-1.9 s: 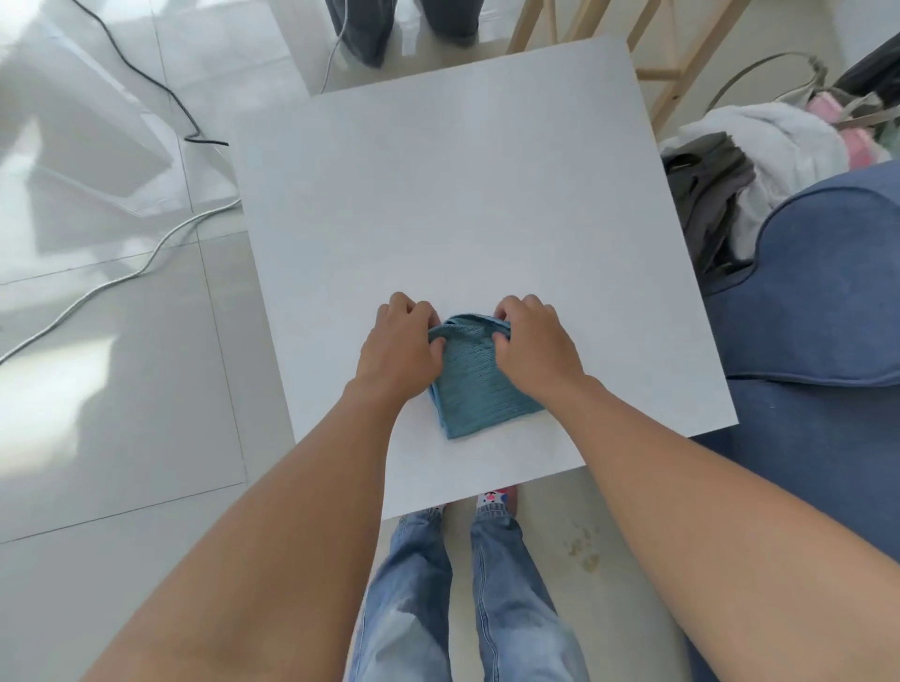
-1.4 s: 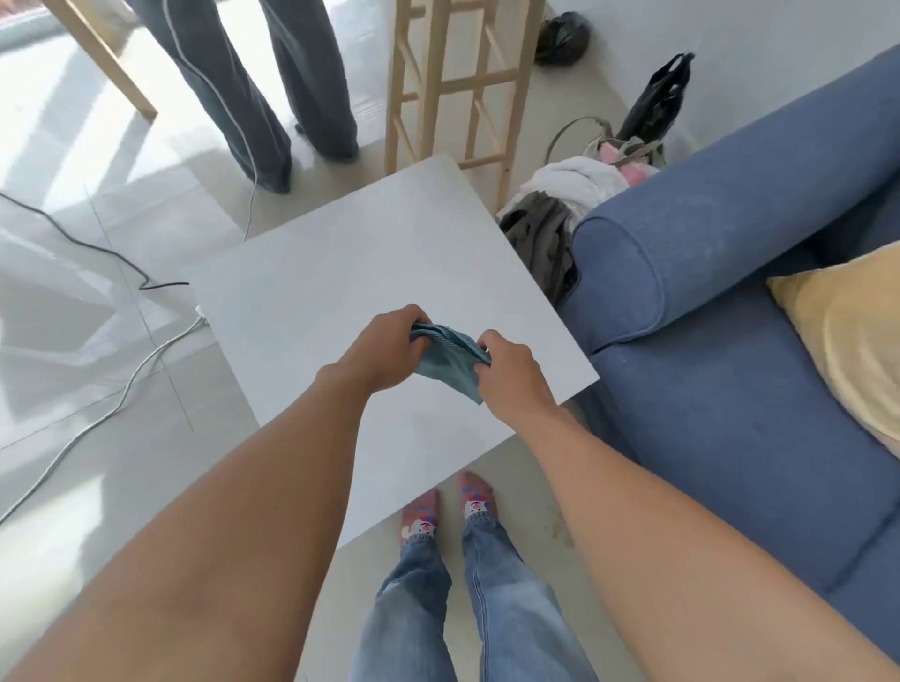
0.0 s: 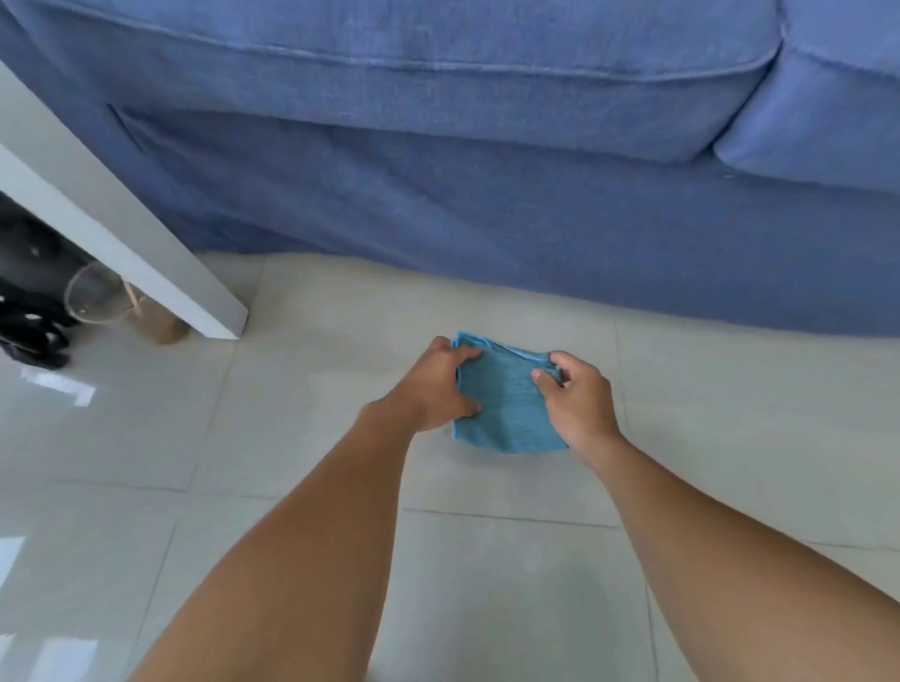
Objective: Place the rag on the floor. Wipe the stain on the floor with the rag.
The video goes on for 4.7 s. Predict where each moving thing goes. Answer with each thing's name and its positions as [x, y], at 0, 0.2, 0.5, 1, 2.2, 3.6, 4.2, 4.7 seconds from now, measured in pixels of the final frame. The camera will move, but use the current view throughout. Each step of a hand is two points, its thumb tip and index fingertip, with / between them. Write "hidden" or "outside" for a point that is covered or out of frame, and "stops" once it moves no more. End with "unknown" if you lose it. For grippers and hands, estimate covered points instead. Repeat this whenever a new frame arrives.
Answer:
folded teal rag: [506, 398] [505, 392] [518, 392] [519, 390] [497, 434] [458, 373] [440, 391] [481, 427]
left hand: [476, 408]/[475, 351] [477, 401]/[481, 353] [490, 398]/[489, 346] [408, 437]/[367, 365] [413, 486]/[368, 396] [415, 481]/[364, 388] stops
right hand: [540, 373]/[544, 385] [535, 374]/[532, 376] [552, 372]/[552, 362] [519, 404]/[526, 366] [465, 442]/[473, 403] [425, 381]/[419, 346] [411, 410]/[387, 390] [458, 444]/[440, 451]

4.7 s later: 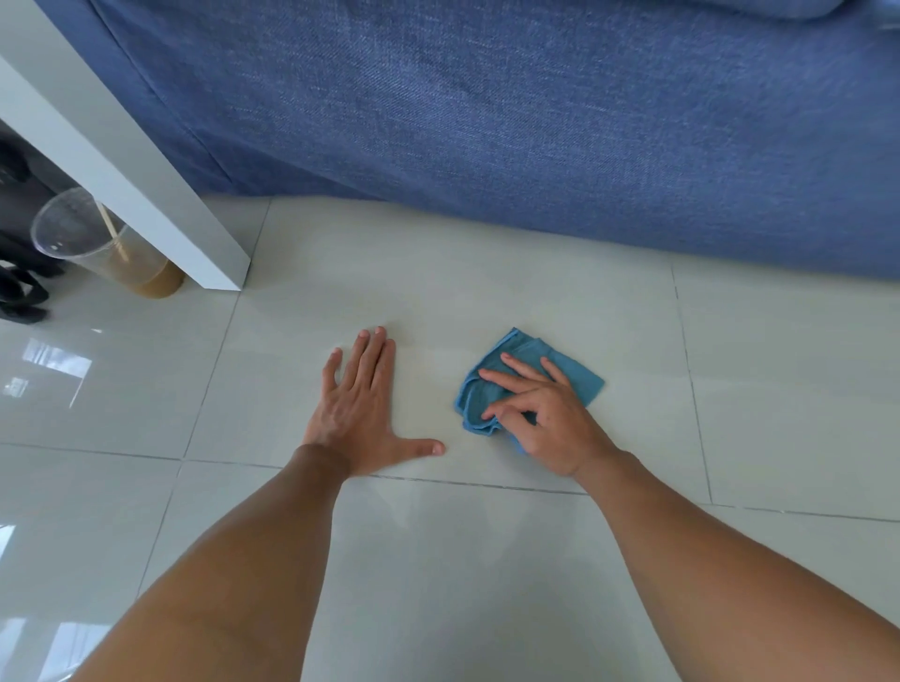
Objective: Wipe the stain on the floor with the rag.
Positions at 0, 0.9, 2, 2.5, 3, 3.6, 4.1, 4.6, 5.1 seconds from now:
folded teal rag: [526, 387] [498, 331] [515, 359] [574, 406] [495, 391] [458, 337] [528, 344] [523, 385] [483, 377]
right hand: [499, 407]/[477, 416] [464, 324]/[474, 285] [476, 353]/[488, 308] [540, 383]/[569, 345] [451, 385]/[465, 332] [414, 325]/[431, 282] [490, 329]/[512, 288] [478, 373]/[509, 323] [437, 377]/[459, 321]

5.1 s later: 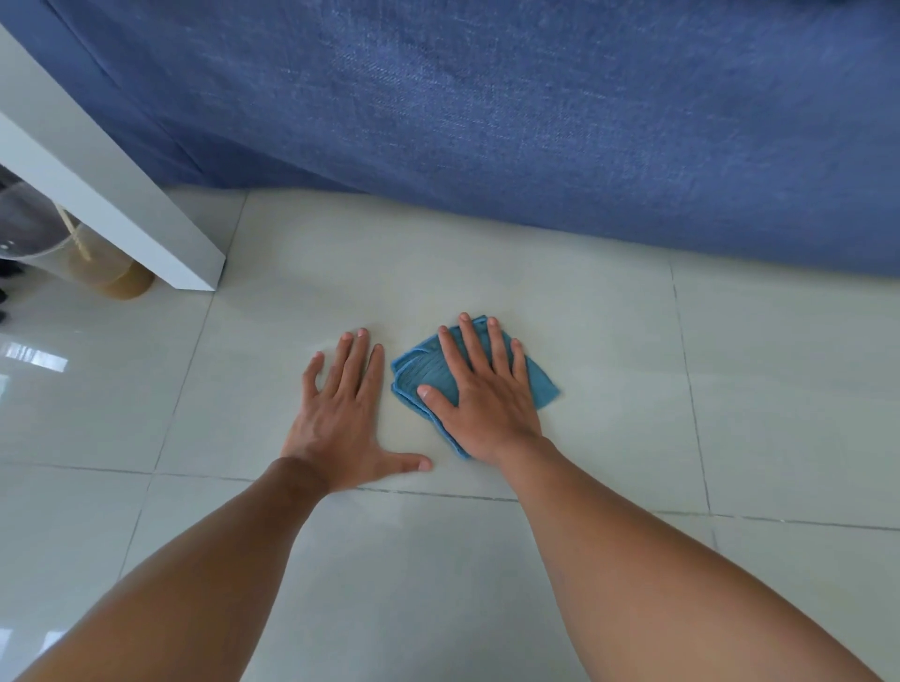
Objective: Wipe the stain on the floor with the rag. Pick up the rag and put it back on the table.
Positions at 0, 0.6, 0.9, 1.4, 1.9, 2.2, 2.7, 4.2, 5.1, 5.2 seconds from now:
folded teal rag: [472, 382] [559, 391] [541, 356] [471, 376] [532, 392] [511, 342] [484, 371] [500, 362] hidden hidden
left hand: [436, 461]/[372, 348] [439, 459]/[373, 343] [439, 454]/[373, 347] [436, 459]/[371, 349] [436, 461]/[372, 346] [436, 457]/[372, 345] [436, 459]/[372, 342] [462, 324]/[463, 328] unknown
right hand: [424, 383]/[447, 323] [516, 372]/[547, 326] [499, 339]/[532, 299] [424, 385]/[443, 329] [489, 381]/[522, 336] [471, 328]/[506, 292] [441, 360]/[472, 311] [532, 345]/[534, 339] unknown

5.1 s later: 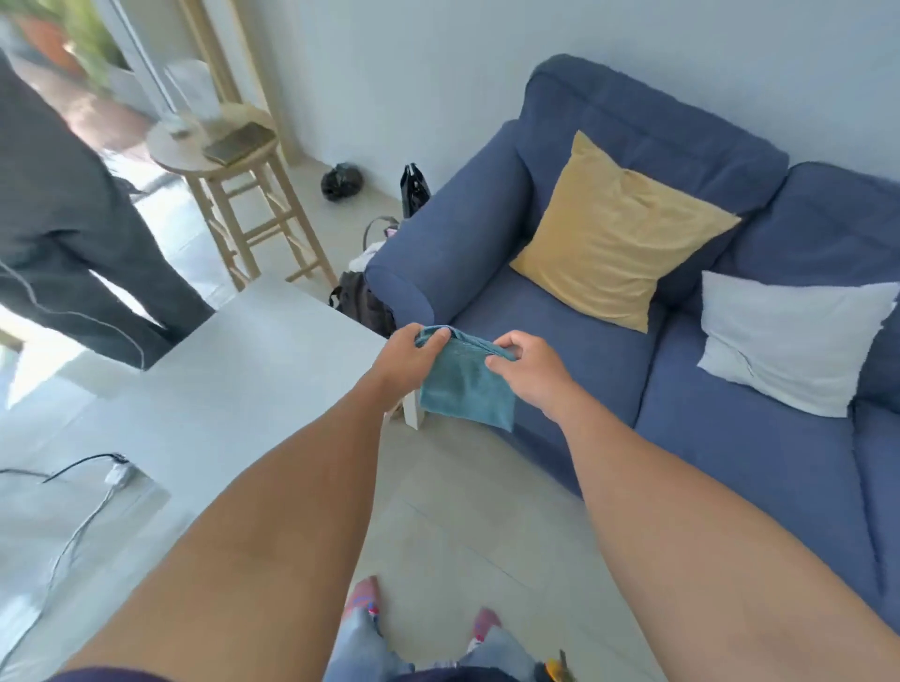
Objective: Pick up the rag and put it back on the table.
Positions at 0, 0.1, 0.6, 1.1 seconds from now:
folded teal rag: [468, 378] [450, 381] [315, 397] [304, 400]
left hand: [448, 327]/[438, 346] [417, 325]/[411, 339] [291, 404]/[284, 375] [291, 420]/[271, 396]
right hand: [488, 359]/[490, 356] [468, 353]/[471, 346] [347, 381]/[326, 368] [319, 383]/[304, 378]

